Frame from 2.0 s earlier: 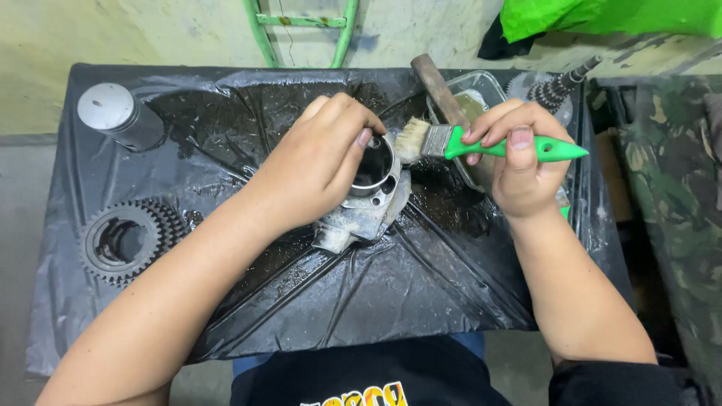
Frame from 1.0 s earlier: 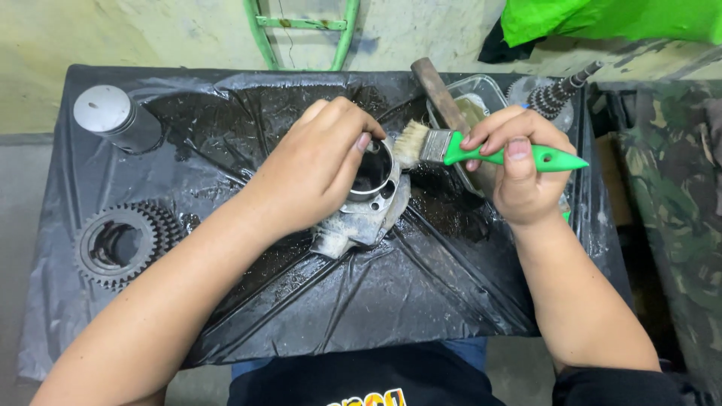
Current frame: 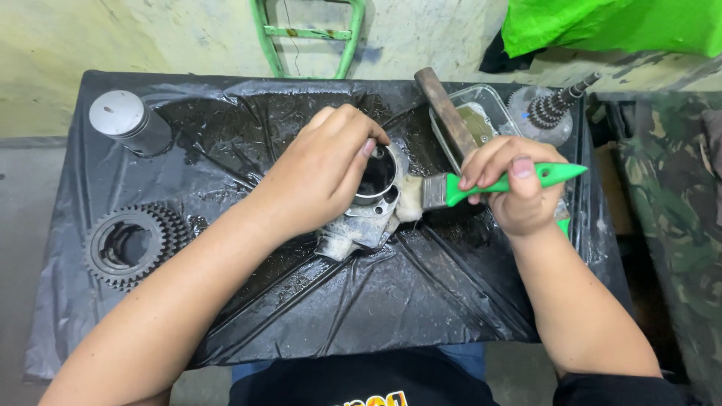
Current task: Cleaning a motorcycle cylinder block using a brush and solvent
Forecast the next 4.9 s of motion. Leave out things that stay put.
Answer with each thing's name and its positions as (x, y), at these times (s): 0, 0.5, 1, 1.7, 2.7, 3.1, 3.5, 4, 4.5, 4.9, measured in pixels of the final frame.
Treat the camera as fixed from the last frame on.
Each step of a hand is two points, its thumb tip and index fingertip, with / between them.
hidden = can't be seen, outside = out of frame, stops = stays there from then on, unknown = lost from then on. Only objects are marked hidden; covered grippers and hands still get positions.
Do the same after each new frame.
green-handled paintbrush with wet pale bristles: (490, 184) (489, 173) (489, 173) (489, 174) (488, 181) (490, 178) (492, 174) (489, 173) (493, 168) (484, 187)
right hand: (513, 157)/(484, 185) (513, 152)/(481, 175) (511, 152)/(481, 175) (515, 139)/(488, 169) (514, 161)/(482, 180) (513, 155)/(483, 178) (517, 151)/(486, 175) (516, 147)/(486, 171) (518, 144)/(487, 167) (508, 157)/(476, 184)

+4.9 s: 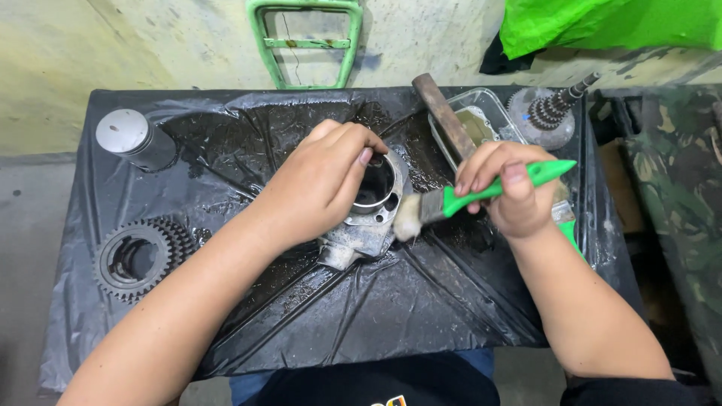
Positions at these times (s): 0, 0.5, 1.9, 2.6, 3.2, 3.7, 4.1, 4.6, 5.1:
green-handled paintbrush with wet pale bristles: (484, 193) (479, 196) (468, 240) (467, 208) (482, 181) (491, 188) (497, 188) (482, 210) (471, 209)
left hand: (367, 154)/(377, 152) (366, 154)/(378, 154) (367, 156)/(380, 154) (366, 154)/(378, 155) (366, 155)/(378, 155) (364, 155)/(380, 153) (356, 137)/(379, 140) (341, 95)/(361, 89) (351, 179)/(360, 168)
right hand: (506, 162)/(476, 190) (496, 166)/(470, 193) (485, 241)/(451, 240) (493, 172)/(463, 203) (508, 143)/(480, 175) (524, 179)/(489, 188) (538, 181)/(501, 188) (507, 211)/(474, 208) (485, 231)/(462, 215)

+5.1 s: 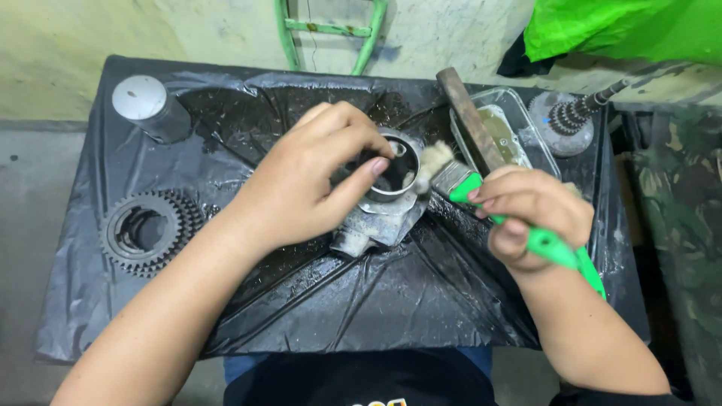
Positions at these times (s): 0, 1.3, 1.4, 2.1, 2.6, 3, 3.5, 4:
green-handled paintbrush with wet pale bristles: (496, 204) (502, 183) (476, 204) (439, 249) (462, 238) (457, 236) (515, 173) (492, 177)
left hand: (379, 163)/(387, 153) (362, 173)/(363, 169) stops
right hand: (512, 226)/(484, 210) (527, 176)/(496, 187) (470, 232)/(463, 213) (427, 319)/(433, 271) (466, 280)/(452, 247) (453, 284)/(444, 252) (560, 185)/(523, 176) (527, 132)/(497, 166)

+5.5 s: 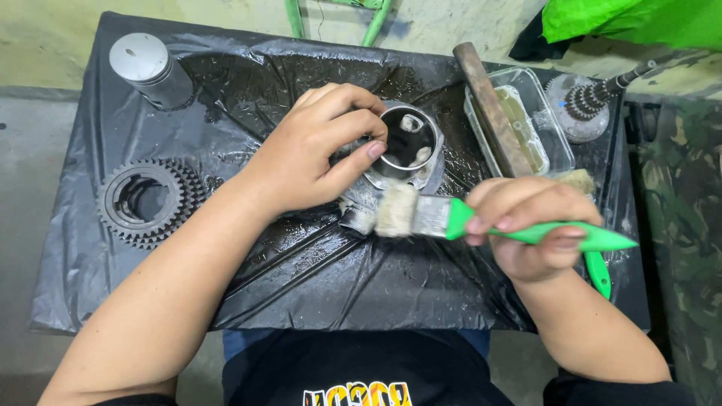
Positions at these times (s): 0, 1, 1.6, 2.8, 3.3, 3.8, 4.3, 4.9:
green-handled paintbrush with wet pale bristles: (500, 226) (525, 183) (529, 154) (531, 159) (523, 149) (503, 188) (501, 203) (467, 243)
right hand: (577, 229)/(503, 226) (560, 165)/(519, 181) (587, 121)/(540, 146) (579, 142)/(532, 158) (561, 107)/(529, 140) (537, 157)/(503, 184) (528, 187)/(492, 208) (458, 298)/(456, 259)

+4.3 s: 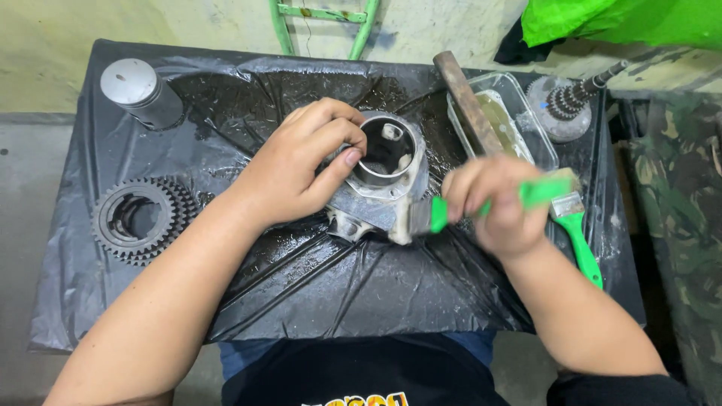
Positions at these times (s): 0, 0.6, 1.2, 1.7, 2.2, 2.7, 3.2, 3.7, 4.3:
green-handled paintbrush with wet pale bristles: (479, 205) (449, 246) (479, 219) (456, 214) (496, 180) (500, 163) (500, 157) (489, 173) (500, 146)
right hand: (502, 189)/(473, 211) (442, 301)/(440, 262) (493, 230)/(463, 234) (437, 249)/(443, 238) (521, 153)/(497, 181) (515, 147)/(497, 168) (529, 116)/(508, 150) (510, 142)/(491, 168) (531, 100)/(510, 134)

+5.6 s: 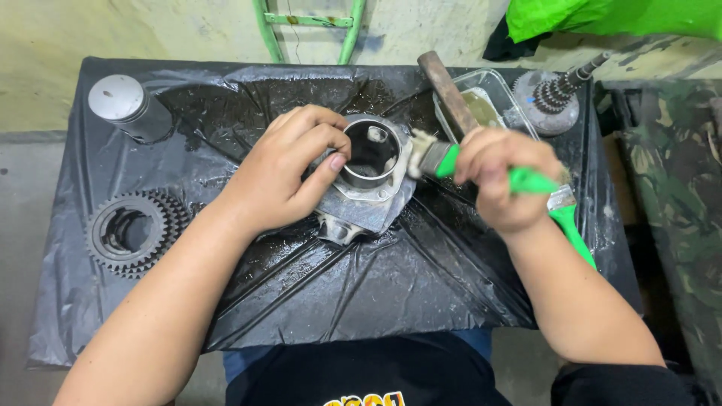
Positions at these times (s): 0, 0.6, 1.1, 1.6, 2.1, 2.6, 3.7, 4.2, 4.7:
green-handled paintbrush with wet pale bristles: (481, 168) (478, 194) (467, 184) (499, 164) (494, 136) (484, 142) (446, 126) (401, 155) (366, 148)
left hand: (339, 157)/(345, 155) (341, 156)/(344, 155) (340, 157)/(344, 154) (341, 157)/(344, 152) (341, 156)/(346, 152) (317, 137)/(326, 114) (317, 134)/(326, 108) (367, 223)/(378, 175) (361, 163)/(362, 160)
right hand: (486, 163)/(475, 184) (502, 182)/(472, 197) (469, 181)/(457, 203) (563, 132)/(519, 154) (543, 122)/(514, 133) (535, 124)/(493, 145) (490, 153)/(462, 135) (422, 207)/(427, 176) (420, 235)/(413, 183)

